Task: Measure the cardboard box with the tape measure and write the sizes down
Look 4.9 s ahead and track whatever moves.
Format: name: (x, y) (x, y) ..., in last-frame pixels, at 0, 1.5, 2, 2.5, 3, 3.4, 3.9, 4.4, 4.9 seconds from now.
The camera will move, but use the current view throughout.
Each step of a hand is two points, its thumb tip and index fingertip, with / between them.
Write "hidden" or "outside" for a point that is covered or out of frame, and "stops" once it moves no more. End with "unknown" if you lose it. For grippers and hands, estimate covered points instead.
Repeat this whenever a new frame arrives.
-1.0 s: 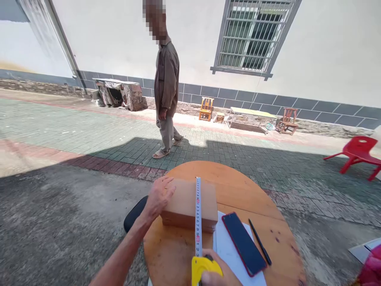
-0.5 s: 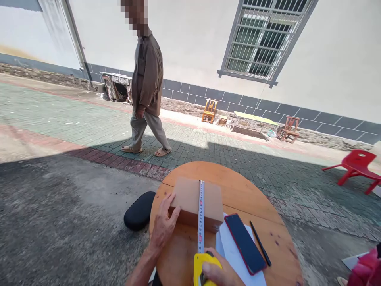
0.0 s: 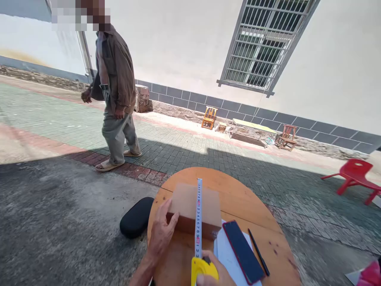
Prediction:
yellow tape measure: (204, 272) (240, 245) (198, 199) stops
smartphone in red case: (243, 251) (243, 251) (243, 251) (243, 251) (235, 231) (228, 219) (232, 221) stops
black pen: (258, 252) (258, 252) (258, 252) (258, 252) (258, 252) (258, 252) (265, 246) (325, 275) (271, 248)
left hand: (174, 213)/(171, 201) (187, 279)/(189, 261) (191, 278)/(196, 268) outside/(241, 283) outside outside/(241, 285) outside outside/(240, 285) (228, 266)/(233, 268)
right hand: outside/(194, 264) (233, 261)/(232, 228) (212, 202)/(211, 190) (256, 254)/(254, 250) (242, 246)/(239, 228) (238, 228)/(230, 209) (266, 255)/(260, 244) (302, 269)/(294, 262) (257, 244)/(251, 241)

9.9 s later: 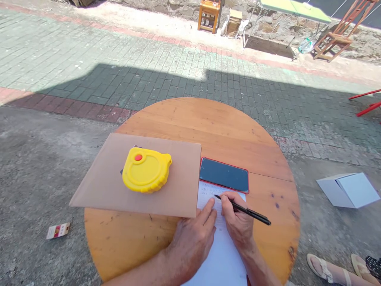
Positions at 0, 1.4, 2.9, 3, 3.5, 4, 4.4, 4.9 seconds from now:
black pen: (242, 209) (242, 209) (248, 210) (247, 210) (243, 210) (244, 209) (255, 210) (252, 218)
right hand: (224, 196)/(220, 200) (225, 196)/(221, 200) (229, 196)/(224, 201) (228, 196)/(224, 200) (226, 195)/(221, 199) (226, 196)/(221, 200) (235, 193)/(231, 194) (240, 204)/(237, 190)

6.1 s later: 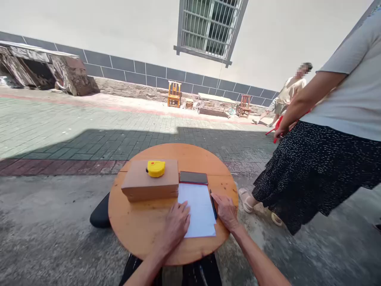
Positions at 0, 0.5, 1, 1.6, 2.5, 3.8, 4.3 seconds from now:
brown cardboard box: (152, 180) (152, 180) (152, 180) (152, 180) (152, 180) (152, 179) (150, 205)
yellow tape measure: (155, 168) (155, 168) (155, 168) (155, 168) (173, 166) (184, 170) (197, 200)
left hand: (187, 215)/(190, 211) (185, 215)/(189, 214) (185, 215)/(189, 213) (184, 216)/(187, 214) (184, 216)/(187, 215) (129, 185)/(128, 179) (100, 224)/(107, 211)
right hand: (218, 203)/(210, 196) (224, 200)/(219, 194) (224, 200)/(220, 195) (205, 184)/(203, 178) (176, 161)/(169, 163) (186, 166)/(185, 164) (206, 196)/(197, 191)

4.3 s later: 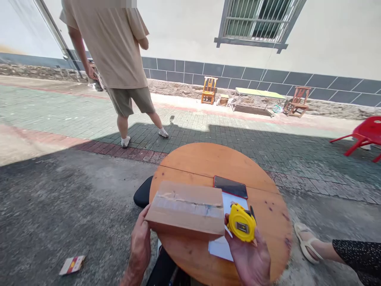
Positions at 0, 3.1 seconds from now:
brown cardboard box: (186, 209) (188, 198)
left hand: (145, 218)/(150, 205) (170, 172)/(165, 180)

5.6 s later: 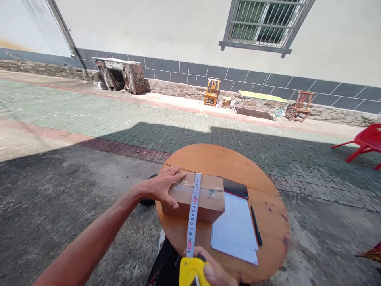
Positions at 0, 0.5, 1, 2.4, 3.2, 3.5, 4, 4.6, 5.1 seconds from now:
brown cardboard box: (193, 195) (188, 200) (192, 186) (190, 186) (190, 186) (188, 182) (183, 174) stops
yellow tape measure: (194, 273) hidden hidden (217, 273) (194, 180) (194, 169) stops
black pen: (256, 226) (256, 226) (256, 226) (256, 226) (256, 226) (256, 226) (256, 226) (284, 241) (285, 221)
left hand: (177, 207)/(186, 174) (178, 182)/(182, 177) (177, 189)/(177, 175) (181, 207)/(181, 200) (172, 207)/(161, 192) (173, 194)/(167, 185) (187, 221)/(187, 211) (231, 231)/(239, 227) (237, 227)/(242, 225)

